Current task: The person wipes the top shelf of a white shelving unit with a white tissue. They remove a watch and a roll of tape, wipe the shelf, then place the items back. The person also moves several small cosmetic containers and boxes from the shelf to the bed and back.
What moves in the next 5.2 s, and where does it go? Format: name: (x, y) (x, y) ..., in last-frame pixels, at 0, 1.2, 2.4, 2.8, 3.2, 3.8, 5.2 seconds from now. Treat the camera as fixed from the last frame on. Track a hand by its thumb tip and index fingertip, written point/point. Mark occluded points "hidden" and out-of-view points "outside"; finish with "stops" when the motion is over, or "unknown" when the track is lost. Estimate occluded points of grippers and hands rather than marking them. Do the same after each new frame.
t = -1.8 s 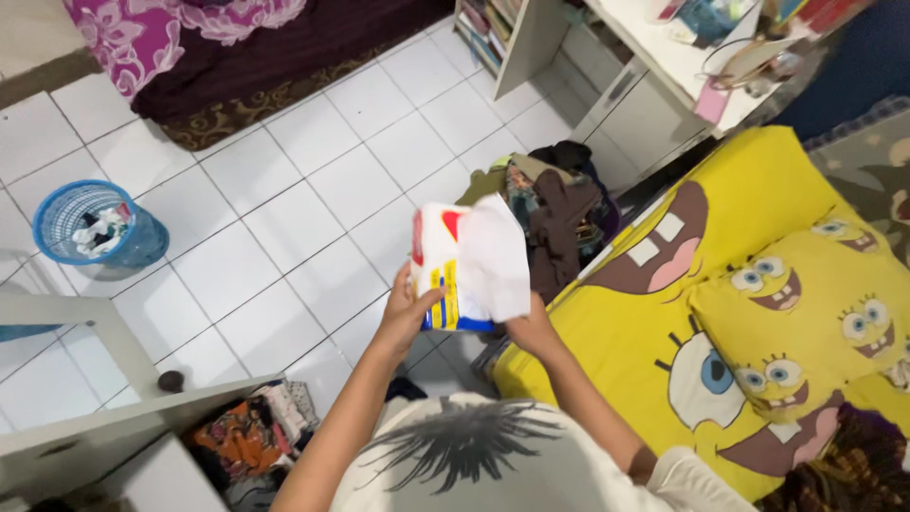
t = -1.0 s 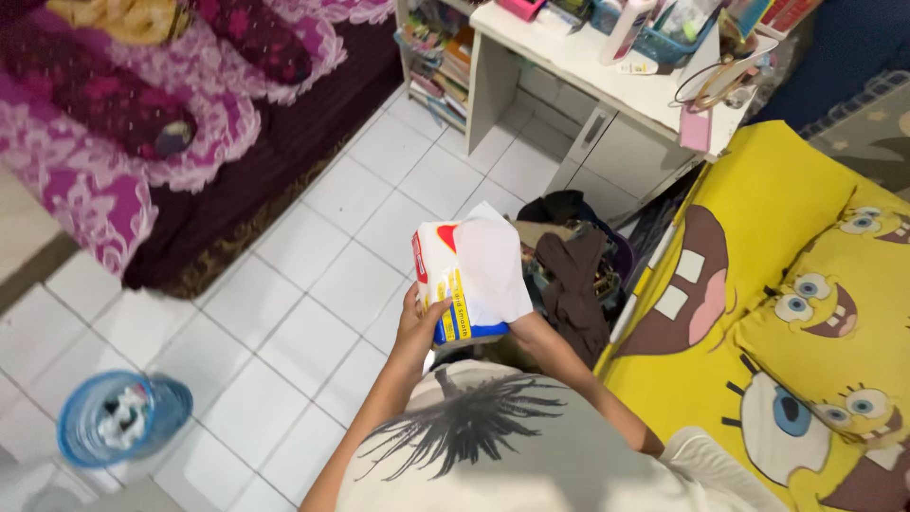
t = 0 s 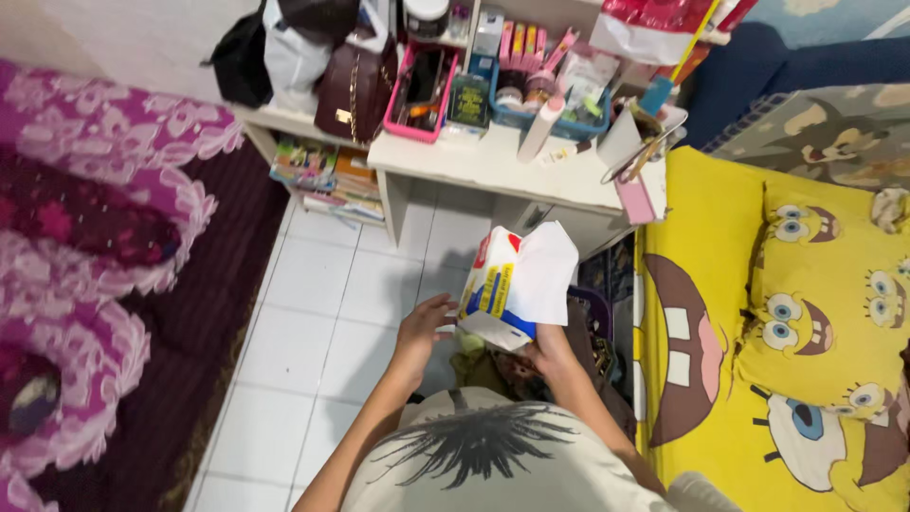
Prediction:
soft tissue pack: (509, 289) (551, 169) (592, 117) (618, 138) (618, 155) (563, 67) (580, 154)
left hand: (442, 307)/(448, 296) (502, 186)/(506, 171) (514, 113)/(520, 120) (548, 140)/(555, 130) (536, 164)/(543, 162) (445, 91)/(454, 87) (563, 171)/(558, 159)
right hand: (538, 286)/(519, 283) (574, 177)/(564, 176) (617, 119)/(600, 118) (638, 149)/(628, 146) (637, 161)/(631, 163) (587, 71)/(582, 73) (631, 158)/(626, 151)

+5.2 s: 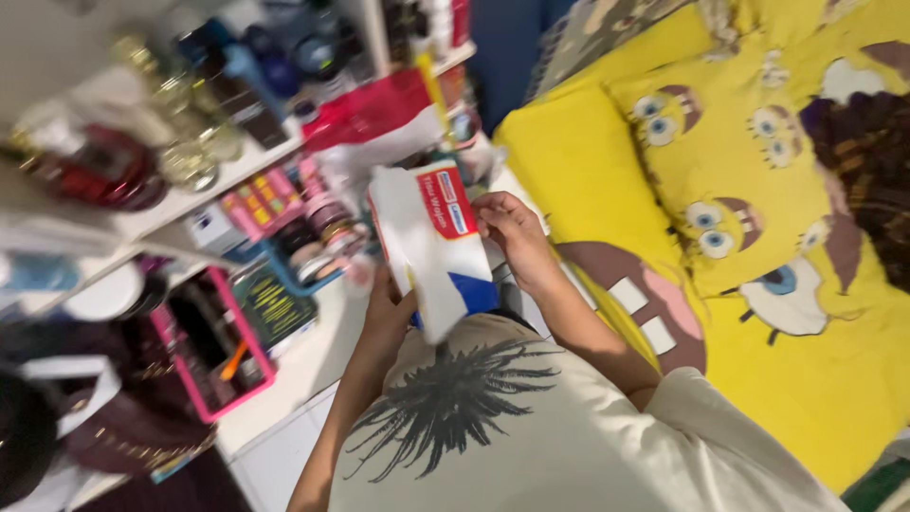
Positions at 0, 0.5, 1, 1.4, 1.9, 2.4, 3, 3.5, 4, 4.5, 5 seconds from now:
soft tissue pack: (431, 245) (624, 99) (704, 61) (682, 83) (672, 77) (562, 102) (314, 218) (265, 190) (218, 208) (233, 279) (326, 258)
white tissue sheet: hidden hidden hidden hidden hidden hidden hidden hidden (252, 211) (260, 127) (315, 136)
yellow SpongeBob pillow: (718, 178) (718, 178) (777, 91) outside (702, 104) stops
left hand: (426, 281)/(414, 254) (589, 125)/(585, 130) (687, 83)/(668, 89) (661, 110)/(642, 117) (659, 100)/(638, 106) (564, 151)/(518, 121) (351, 259)/(315, 246) (291, 227)/(262, 210) (280, 235)/(235, 240) (244, 308)/(240, 294) (304, 274)/(312, 265)
right hand: (485, 213)/(474, 205) (676, 102)/(655, 106) (792, 116)/(761, 103) outside (868, 11)/(827, 17) (603, 73)/(578, 76) (544, 100)/(532, 103) (448, 121)/(440, 116) (260, 223)/(238, 177) (299, 76)/(276, 75) (329, 78)/(325, 77)

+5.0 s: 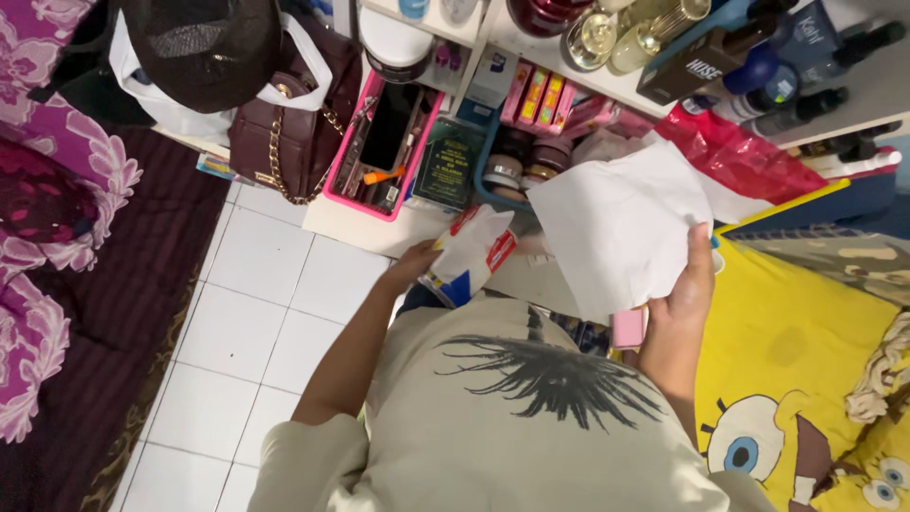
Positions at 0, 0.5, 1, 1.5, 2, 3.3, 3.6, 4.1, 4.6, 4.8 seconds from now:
white tissue sheet: (623, 228) (697, 215) (700, 272) (672, 378) (704, 409) outside outside outside outside outside
white lotion bottle with pink pump: (561, 262) (561, 262) (579, 247) (676, 323) (721, 384) hidden hidden hidden hidden hidden
left hand: (442, 250)/(445, 243) (454, 217)/(437, 201) (590, 265)/(595, 233) (716, 355)/(725, 309) (729, 343)/(737, 316) outside outside outside outside outside
right hand: (699, 224)/(675, 202) (772, 230)/(750, 199) (761, 296)/(767, 261) (677, 344)/(698, 316) (720, 396)/(724, 394) outside outside outside outside outside

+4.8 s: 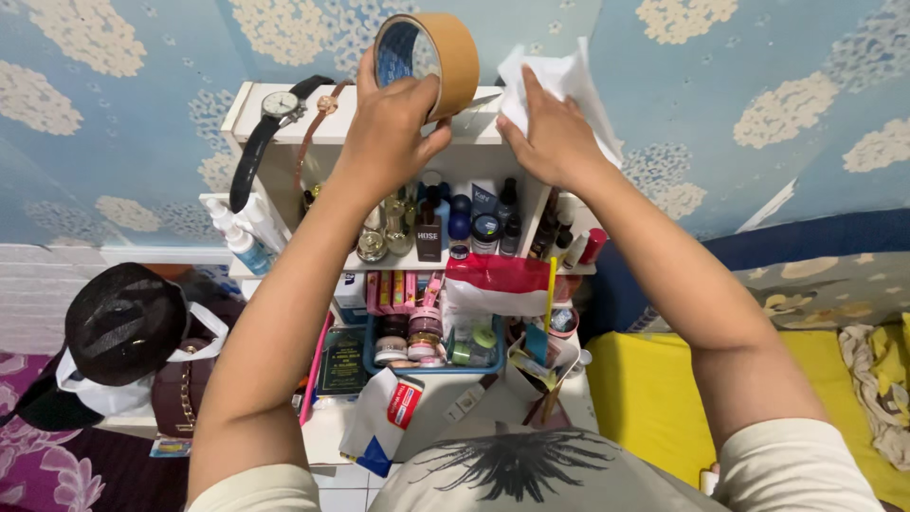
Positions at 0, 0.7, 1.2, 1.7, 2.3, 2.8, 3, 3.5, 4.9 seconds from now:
white tissue sheet: (557, 97) (582, 105) (550, 132) (698, 312) outside outside outside (850, 509) (549, 64)
roll of brown tape: (427, 65) (395, 123) (439, 213) (579, 292) (702, 459) (672, 491) (685, 485) hidden hidden
bunch of wristwatches: (316, 108) (316, 108) (316, 108) hidden hidden hidden hidden hidden (347, 61)
left hand: (447, 126)/(433, 100) (421, 192)/(411, 161) (454, 268)/(447, 250) (586, 341)/(596, 321) (691, 487)/(694, 476) outside/(668, 511) outside/(677, 500) (739, 405)/(750, 390) (355, 89)/(325, 82)
right hand: (503, 121)/(528, 75) (496, 110)/(501, 76) (537, 165)/(512, 130) (736, 301)/(700, 289) outside outside outside outside/(856, 484) (516, 73)/(528, 50)

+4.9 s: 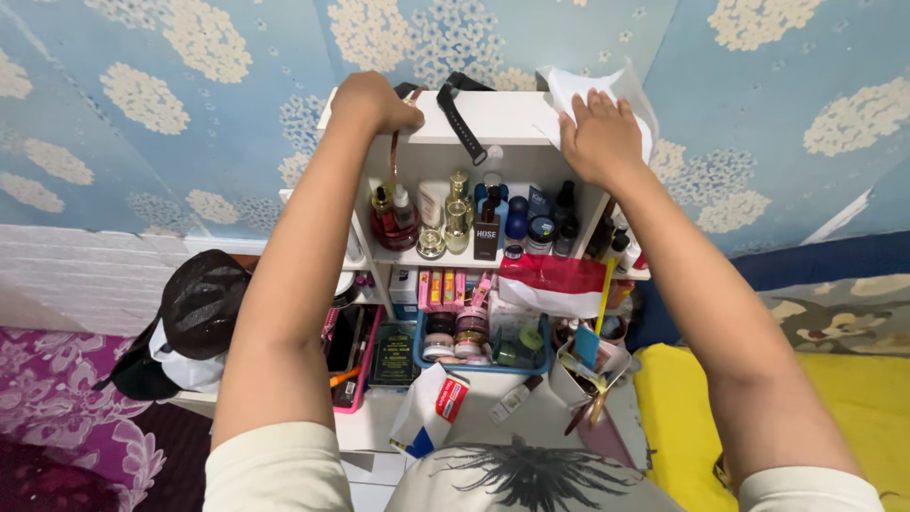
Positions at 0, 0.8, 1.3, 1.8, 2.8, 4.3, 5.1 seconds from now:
white tissue sheet: (600, 111) (600, 108) (607, 106) (613, 107) (363, 104) (457, 93) (594, 118)
bunch of wristwatches: (405, 102) (413, 91) (371, 77) (435, 97) (230, 213) (294, 261) (319, 257)
left hand: (410, 128)/(383, 120) (411, 110)/(383, 97) (389, 59)/(384, 72) (447, 84)/(425, 84) (232, 221)/(233, 211) (297, 270)/(298, 258) (321, 267)/(322, 257)
right hand: (566, 119)/(579, 96) (565, 117)/(577, 95) (574, 111)/(587, 87) (574, 118)/(587, 92) (325, 113)/(329, 83) (405, 108)/(419, 79) (545, 129)/(561, 96)

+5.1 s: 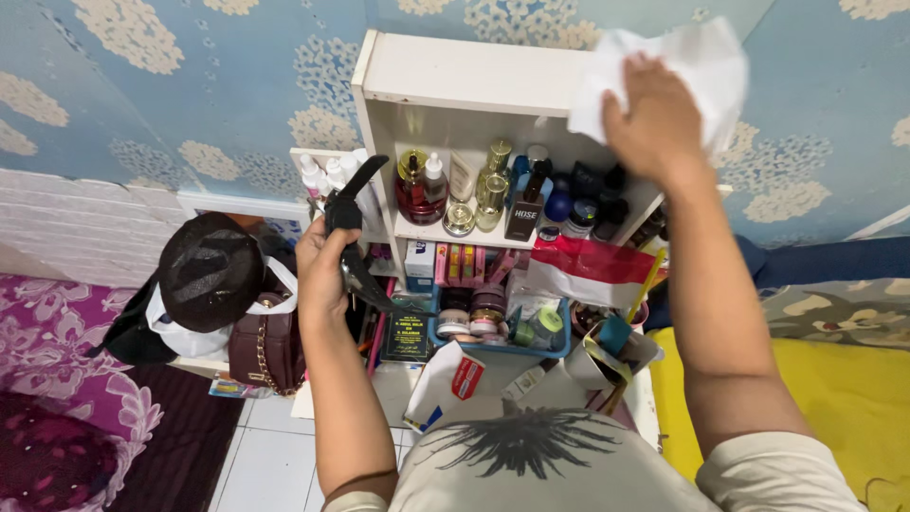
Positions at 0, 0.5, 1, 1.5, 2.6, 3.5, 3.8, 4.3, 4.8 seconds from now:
white tissue sheet: (665, 88) (517, 62) (435, 68) (452, 52) (694, 114) (644, 102) (748, 161) (734, 116) (560, 83)
bunch of wristwatches: (346, 218) (346, 232) (347, 236) (349, 236) (370, 271) (452, 281) (473, 284) (490, 269) (461, 218)
left hand: (348, 230)/(349, 218) (354, 245)/(354, 230) (353, 248)/(354, 234) (355, 249)/(356, 235) (378, 284)/(376, 264) (456, 296)/(458, 275) (478, 298)/(480, 275) (495, 284)/(496, 265) (463, 241)/(462, 220)
right hand: (610, 96)/(628, 59) (464, 68)/(492, 35) (374, 80)/(397, 37) (385, 62)/(412, 23) (634, 102)/(678, 75) (592, 116)/(591, 71) (703, 168)/(705, 126) (664, 112)/(683, 79) (498, 119)/(492, 64)

